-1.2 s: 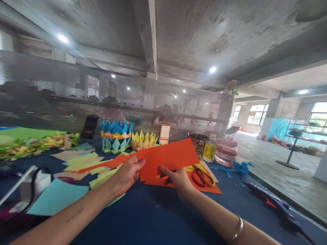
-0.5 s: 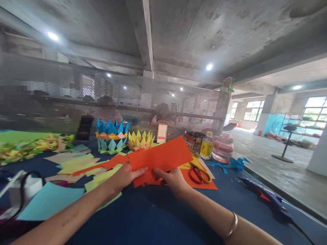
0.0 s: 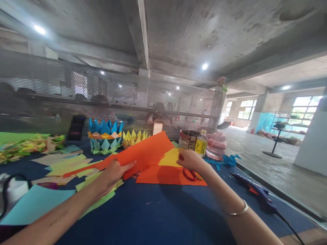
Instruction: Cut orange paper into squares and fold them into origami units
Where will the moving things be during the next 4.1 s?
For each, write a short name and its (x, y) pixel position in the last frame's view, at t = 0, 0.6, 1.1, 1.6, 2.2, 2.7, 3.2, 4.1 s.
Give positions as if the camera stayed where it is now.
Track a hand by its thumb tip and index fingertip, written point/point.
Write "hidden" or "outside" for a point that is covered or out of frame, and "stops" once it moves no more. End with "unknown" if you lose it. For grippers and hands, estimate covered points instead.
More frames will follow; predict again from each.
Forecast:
red-handled scissors: (189, 173) (175, 157) (160, 171) (157, 166) (156, 166) (157, 167) (158, 168) (156, 169)
orange paper square template: (131, 161) (131, 160) (122, 154) (126, 156) (129, 157) stops
orange paper strip: (145, 154) (144, 152) (135, 147) (140, 147) (142, 148) stops
left hand: (140, 161)/(139, 169) (140, 160)/(139, 164) (133, 155)/(133, 156) (138, 153)/(138, 153) (141, 155)/(140, 158) stops
right hand: (175, 163)/(176, 161) (175, 160)/(172, 155) (150, 182)/(159, 173) (151, 161)/(158, 173) (150, 164)/(156, 172) (149, 165)/(153, 173) (148, 168)/(157, 174) (147, 168)/(157, 175)

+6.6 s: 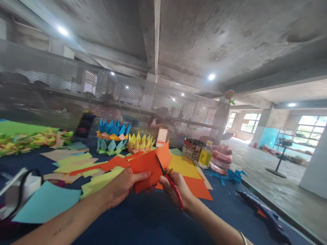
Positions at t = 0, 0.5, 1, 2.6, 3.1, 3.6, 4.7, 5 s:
red-handled scissors: (170, 182) (169, 182) (170, 181) (171, 181) (184, 168) hidden hidden hidden
orange paper square template: (146, 171) (146, 171) (148, 176) (150, 179) (141, 168) (144, 171) (134, 157) (135, 156)
orange paper strip: (158, 161) (157, 163) (167, 161) (165, 165) (149, 195) (149, 195) (149, 195) (150, 187)
cut orange paper square: hidden hidden hidden hidden (143, 167) (145, 170) (152, 165) (153, 163)
left hand: (155, 170)/(156, 171) (155, 171)/(156, 171) (157, 176)/(158, 174) (159, 179)/(159, 181) (152, 168)/(149, 170) (153, 173)/(148, 171) (140, 164)/(139, 163) (141, 158)/(139, 159)
right hand: (159, 176)/(161, 184) (157, 178)/(159, 185) (160, 175)/(161, 185) (160, 174)/(160, 184) (175, 157)/(177, 166) (169, 168)/(168, 176) (148, 187)/(149, 171) (157, 180)/(155, 173)

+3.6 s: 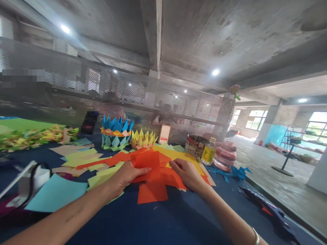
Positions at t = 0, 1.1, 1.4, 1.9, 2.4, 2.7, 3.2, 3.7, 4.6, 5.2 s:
orange paper square template: (147, 166) (137, 153) (138, 152) (148, 159) (152, 161) (151, 161) (147, 161) (149, 163) (153, 166) (154, 167)
orange paper strip: (153, 191) (153, 191) (154, 182) (166, 156) (158, 161) (156, 161) (158, 164) (157, 165) (158, 167) (159, 168)
cut orange paper square: (148, 165) (155, 160) (156, 158) hidden hidden hidden hidden hidden hidden hidden
left hand: (156, 168)/(151, 166) (143, 159)/(142, 158) (144, 154)/(142, 154) (150, 160)/(147, 154) (153, 163)/(148, 164) (149, 159)/(149, 159) (147, 156)/(147, 157) (148, 158)/(147, 158) (155, 167)/(151, 163) (155, 168)/(152, 165)
right hand: (171, 164)/(171, 171) (151, 182)/(152, 167) (160, 176)/(158, 168) (176, 154)/(178, 155) (168, 158)/(170, 158) (164, 161)/(167, 158) (159, 164)/(157, 161) (159, 164)/(159, 161) (164, 159)/(171, 170) (164, 159)/(170, 170)

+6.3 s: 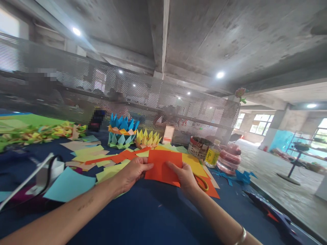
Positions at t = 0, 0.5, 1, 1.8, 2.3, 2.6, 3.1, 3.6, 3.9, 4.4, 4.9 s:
red-handled scissors: (201, 182) (201, 182) (201, 182) (180, 166) (176, 172) (176, 171) (175, 174) stops
orange paper square template: (159, 166) (158, 168) (153, 164) (146, 150) (144, 148) (143, 147) (149, 153) stops
orange paper strip: (164, 167) (163, 168) (158, 164) (151, 149) (148, 147) (147, 146) (153, 151) stops
left hand: (161, 169)/(156, 166) (163, 169)/(161, 168) (160, 170)/(154, 166) (154, 154)/(149, 151) (151, 151)/(147, 149) (150, 150)/(146, 147) (156, 155)/(154, 153) stops
right hand: (167, 161)/(167, 160) (165, 163)/(165, 162) (180, 155)/(179, 161) (172, 166)/(172, 160) (169, 167)/(174, 176) (168, 164)/(174, 179) (165, 168)/(171, 176) (166, 168)/(171, 177) (166, 169)/(172, 178) (165, 169)/(171, 178) (161, 173)/(173, 179)

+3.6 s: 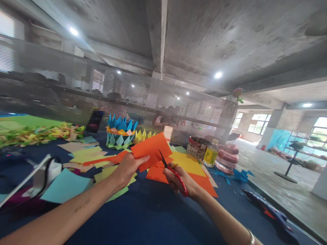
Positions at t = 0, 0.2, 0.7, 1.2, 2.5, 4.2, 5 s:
orange paper square template: (147, 153) (147, 153) (147, 153) (147, 153) (149, 158) (153, 164) (154, 165)
orange paper strip: (152, 152) (152, 152) (152, 152) (152, 152) (155, 156) (157, 162) (156, 165)
left hand: (155, 155)/(153, 152) (156, 155)/(153, 152) (157, 155)/(154, 152) (154, 155)/(152, 152) (157, 161)/(153, 162) (162, 167)/(160, 164) (163, 168)/(163, 163)
right hand: (164, 168)/(169, 177) (164, 168)/(170, 178) (163, 168)/(169, 177) (159, 173)/(171, 179) (160, 169)/(170, 177) (164, 168)/(170, 181) (164, 167)/(170, 180)

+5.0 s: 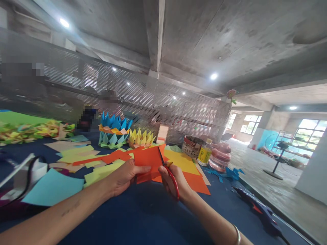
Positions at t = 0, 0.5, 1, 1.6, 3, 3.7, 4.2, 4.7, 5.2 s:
red-handled scissors: (170, 174) (170, 174) (170, 174) (173, 169) hidden hidden (191, 183) stops
orange paper square template: (148, 164) (149, 168) (150, 168) (149, 167) (153, 169) (150, 167) (146, 156) (136, 147) (138, 149)
orange paper strip: (150, 164) (153, 167) (153, 167) (150, 167) (148, 169) (145, 166) (148, 156) (154, 155) (155, 159)
left hand: (157, 167)/(158, 162) (160, 170)/(160, 165) (160, 171)/(160, 166) (158, 171)/(157, 166) (158, 176)/(157, 171) (155, 170)/(152, 164) (149, 162)/(148, 160) (138, 150)/(137, 150) (139, 155)/(137, 151)
right hand: (158, 165)/(164, 179) (159, 165)/(164, 176) (159, 166)/(164, 178) (163, 159)/(166, 172) (160, 179)/(160, 178) (154, 139)/(149, 151) (154, 156)/(157, 163) (161, 153)/(163, 151) (165, 175)/(168, 171)

